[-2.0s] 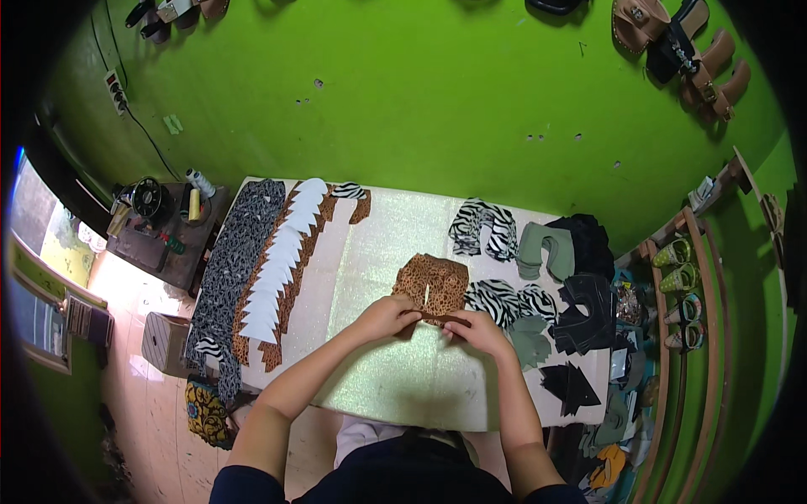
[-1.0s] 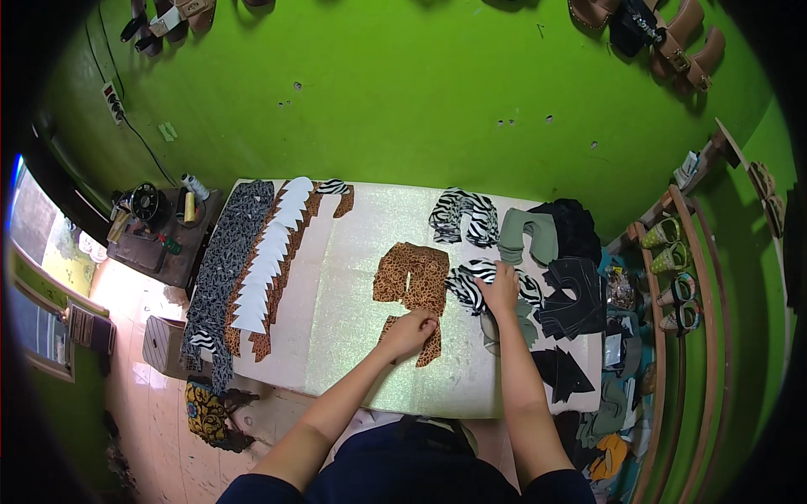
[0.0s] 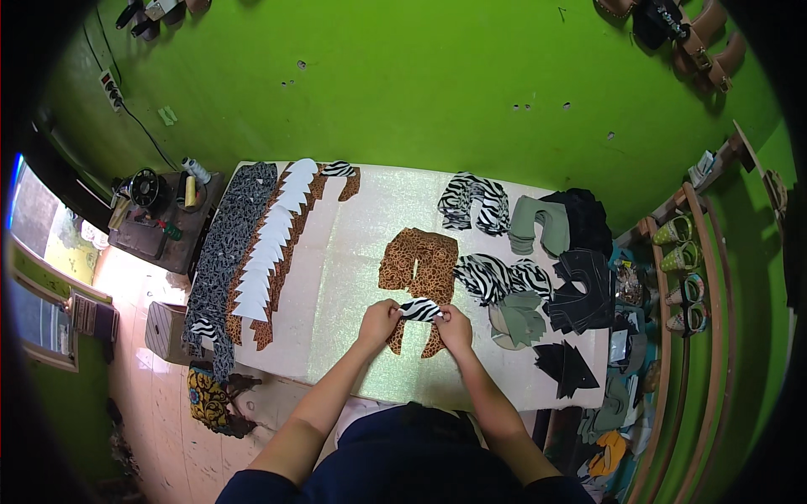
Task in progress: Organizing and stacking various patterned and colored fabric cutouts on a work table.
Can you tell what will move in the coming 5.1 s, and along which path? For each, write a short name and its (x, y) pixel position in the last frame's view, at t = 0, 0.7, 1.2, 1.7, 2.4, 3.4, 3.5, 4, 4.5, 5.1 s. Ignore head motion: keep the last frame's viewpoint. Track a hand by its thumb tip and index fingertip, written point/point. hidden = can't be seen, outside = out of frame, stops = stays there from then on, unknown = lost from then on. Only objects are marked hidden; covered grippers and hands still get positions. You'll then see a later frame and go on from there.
U-shaped leopard-print fabric cutout: (432, 340) (441, 320) (431, 338) (433, 343) (389, 323) (341, 201) stops
small zebra-print fabric cutout: (420, 310) (423, 311) (421, 312) (422, 311) (384, 303) (337, 184) stops
U-shaped leopard-print fabric cutout: hidden hidden hidden hidden hidden hidden hidden (415, 242) (418, 250) (426, 345)
left hand: (401, 312)/(397, 308) (397, 316)/(385, 298) (400, 318)/(396, 300) (407, 321)/(395, 307) (368, 308)/(367, 301) (324, 192)/(320, 191) (322, 191)/(318, 188) (389, 250)/(390, 245) (421, 262)/(426, 248) (400, 315)/(402, 310)
right hand: (435, 318)/(442, 309) (396, 342)/(406, 315) (436, 333)/(446, 311) (434, 321)/(444, 307) (402, 314)/(407, 306) (362, 195)/(367, 193) (361, 193)/(368, 186) (431, 257)/(437, 242) (426, 269)/(428, 263) (425, 325)/(423, 319)

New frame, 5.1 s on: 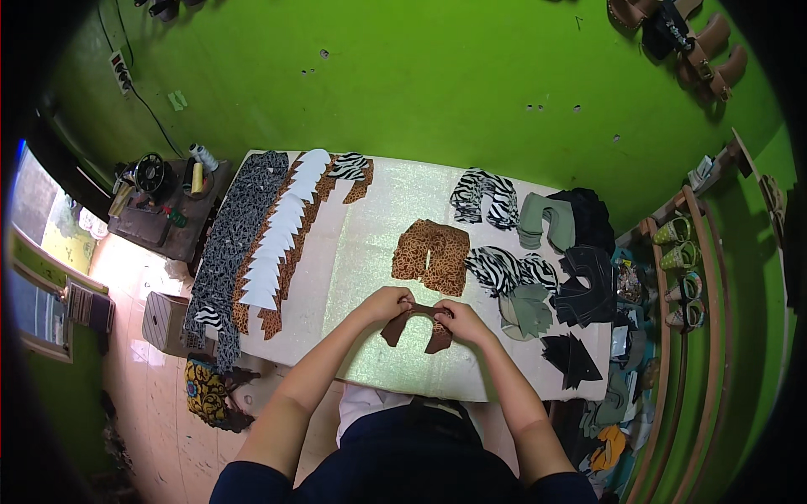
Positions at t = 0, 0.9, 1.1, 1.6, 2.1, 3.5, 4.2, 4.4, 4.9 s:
U-shaped leopard-print fabric cutout: (440, 335) (444, 335) (444, 335) (444, 335) (444, 335) (399, 332) (436, 337) stops
small zebra-print fabric cutout: hidden (496, 261) (494, 260) (479, 288) (441, 319) (416, 310) stops
left hand: (412, 307)/(413, 302) (461, 291)/(459, 290) (450, 282)/(447, 281) (468, 300)/(464, 275) (432, 326)/(428, 324) (400, 316)/(388, 286) (401, 317)/(382, 284) (400, 315)/(400, 289) (400, 317)/(398, 310)
right hand: (436, 317)/(433, 311) (493, 272)/(510, 257) (492, 271)/(505, 255) (488, 299)/(495, 286) (451, 332)/(454, 327) (421, 325)/(426, 311) (444, 338)/(446, 327) (444, 331)/(448, 321) (442, 325)/(450, 316)

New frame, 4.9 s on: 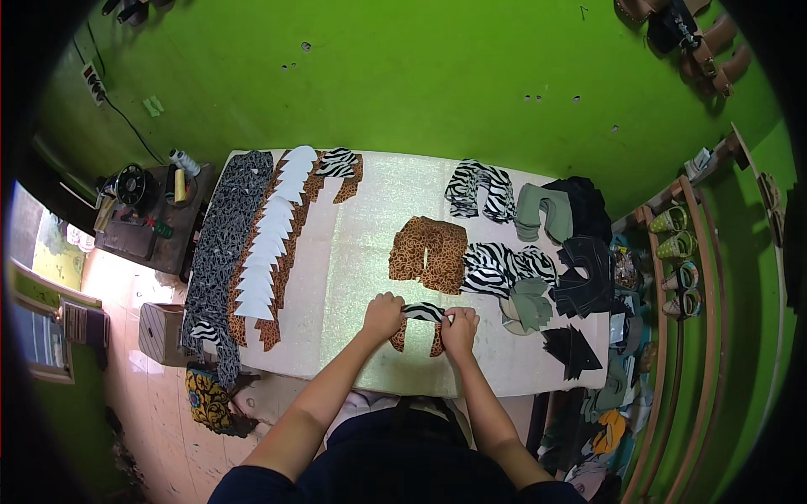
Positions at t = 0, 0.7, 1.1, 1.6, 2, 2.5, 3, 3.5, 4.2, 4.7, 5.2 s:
U-shaped leopard-print fabric cutout: (438, 339) (353, 249) (343, 208) (346, 203) stops
small zebra-print fabric cutout: (422, 311) (339, 226) (331, 188) (334, 182) stops
U-shaped leopard-print fabric cutout: hidden hidden hidden hidden (430, 229) (441, 237) (441, 319) (446, 335) (447, 342) stops
small zebra-print fabric cutout: hidden hidden hidden hidden hidden hidden hidden hidden (473, 291) (460, 306) (464, 306)
left hand: (401, 315)/(398, 308) (323, 235)/(318, 236) (316, 194)/(313, 193) (314, 187)/(312, 181) (385, 236)/(386, 228) (420, 244)/(421, 225) (408, 292)/(404, 290) (411, 309)/(403, 306) (464, 302)/(461, 300) (474, 306)/(449, 295) (470, 305)/(450, 294)
right hand: (443, 321)/(450, 311) (366, 235)/(368, 233) (359, 197)/(363, 197) (359, 195)/(364, 187) (441, 243)/(447, 228) (445, 250)/(452, 234) (436, 301)/(442, 283) (450, 319)/(442, 311) (477, 301)/(484, 290) (462, 324)/(468, 311) (466, 319)/(473, 302)

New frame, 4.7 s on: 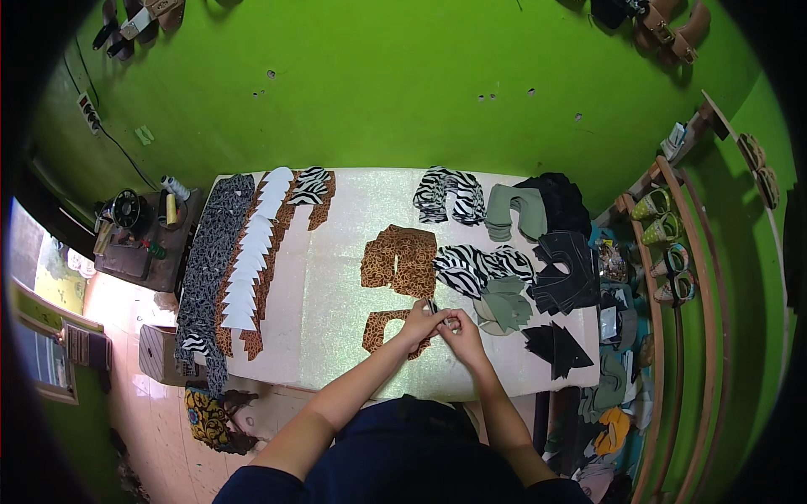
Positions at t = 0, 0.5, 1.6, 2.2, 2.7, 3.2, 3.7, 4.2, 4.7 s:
U-shaped leopard-print fabric cutout: (419, 346) (419, 346) (419, 346) (419, 346) (419, 346) (421, 326) (413, 341) (412, 346) (404, 346)
small zebra-print fabric cutout: (435, 310) (438, 310) (423, 309) (396, 316) (395, 317) (398, 316) (396, 316) (396, 316) (382, 330)
left hand: (448, 309)/(426, 301) (443, 308)/(426, 300) (410, 308)/(404, 304) (379, 326)/(374, 325) (381, 327)/(374, 325) (380, 329)/(363, 320) (378, 330)/(367, 319) (365, 327)/(364, 315) (374, 336)/(361, 317)
right hand: (437, 328)/(444, 315) (441, 323)/(448, 306) (431, 323)/(432, 315) (410, 322)/(417, 313) (410, 325)/(418, 316) (379, 345)/(381, 326) (422, 336)/(426, 321) (417, 325)/(428, 310) (405, 334)/(410, 326)

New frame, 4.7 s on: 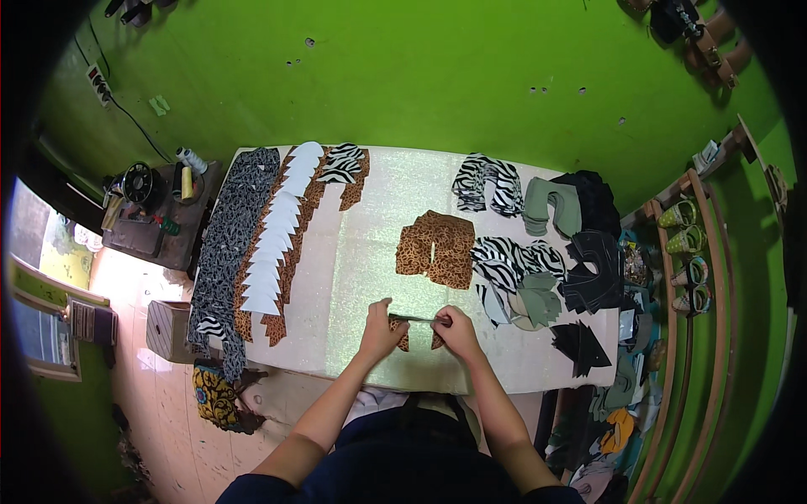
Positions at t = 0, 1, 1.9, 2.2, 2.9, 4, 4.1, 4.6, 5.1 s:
U-shaped leopard-print fabric cutout: (438, 336) (343, 223) (344, 207) stops
small zebra-print fabric cutout: (414, 319) (337, 198) (331, 185) stops
U-shaped leopard-print fabric cutout: hidden hidden hidden (443, 223) (443, 216) (449, 335) stops
small zebra-print fabric cutout: (492, 304) (492, 304) (492, 304) (492, 304) (492, 304) (492, 304) (492, 304) (479, 311) (442, 332)
left hand: (403, 324)/(390, 303) (320, 207)/(317, 202) (386, 269)/(390, 258) (425, 241)/(417, 231) (422, 243)/(416, 235) (402, 315)/(396, 310) (401, 320)/(393, 308) (431, 337)/(428, 322) (428, 333)/(423, 327)
right hand: (434, 322)/(440, 314) (358, 218)/(362, 218) (421, 269)/(422, 263) (456, 256)/(475, 252) (445, 229)/(445, 224) (440, 307)/(440, 296) (452, 304)/(456, 290) (490, 307)/(493, 302) (444, 336)/(443, 325)

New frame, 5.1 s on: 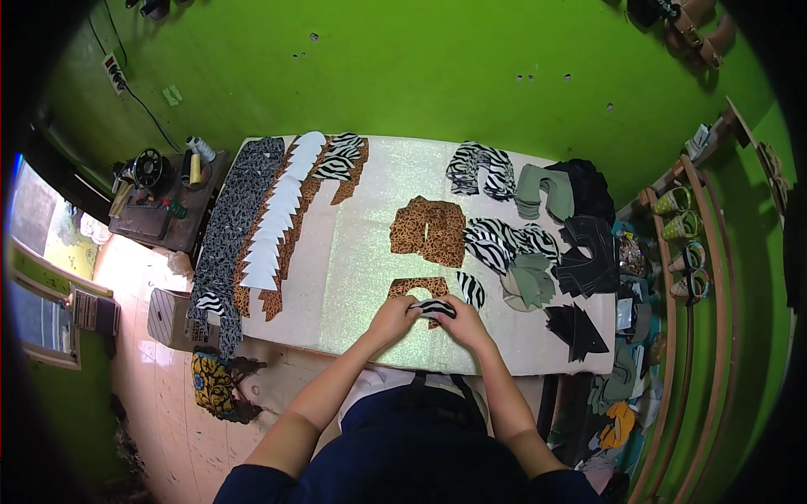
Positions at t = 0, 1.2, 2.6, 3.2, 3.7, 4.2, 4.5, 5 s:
U-shaped leopard-print fabric cutout: (438, 287) (438, 287) (436, 304) (427, 303) (352, 261) (351, 211) (345, 204) (362, 184)
small zebra-print fabric cutout: (434, 309) (417, 288) (418, 287) (413, 294) (343, 247) (345, 192) (339, 185) (337, 184)
left hand: (420, 312)/(417, 306) (399, 294)/(393, 280) (401, 297)/(392, 281) (393, 299)/(390, 295) (324, 253)/(320, 243) (320, 194)/(321, 182) (316, 189)/(317, 174) (331, 210)/(329, 193)
right hand: (436, 315)/(436, 305) (437, 290)/(441, 290) (443, 309)/(447, 294) (429, 298)/(439, 275) (367, 254)/(370, 257) (369, 202)/(372, 203) (361, 193)/(370, 186) (342, 208)/(345, 193)

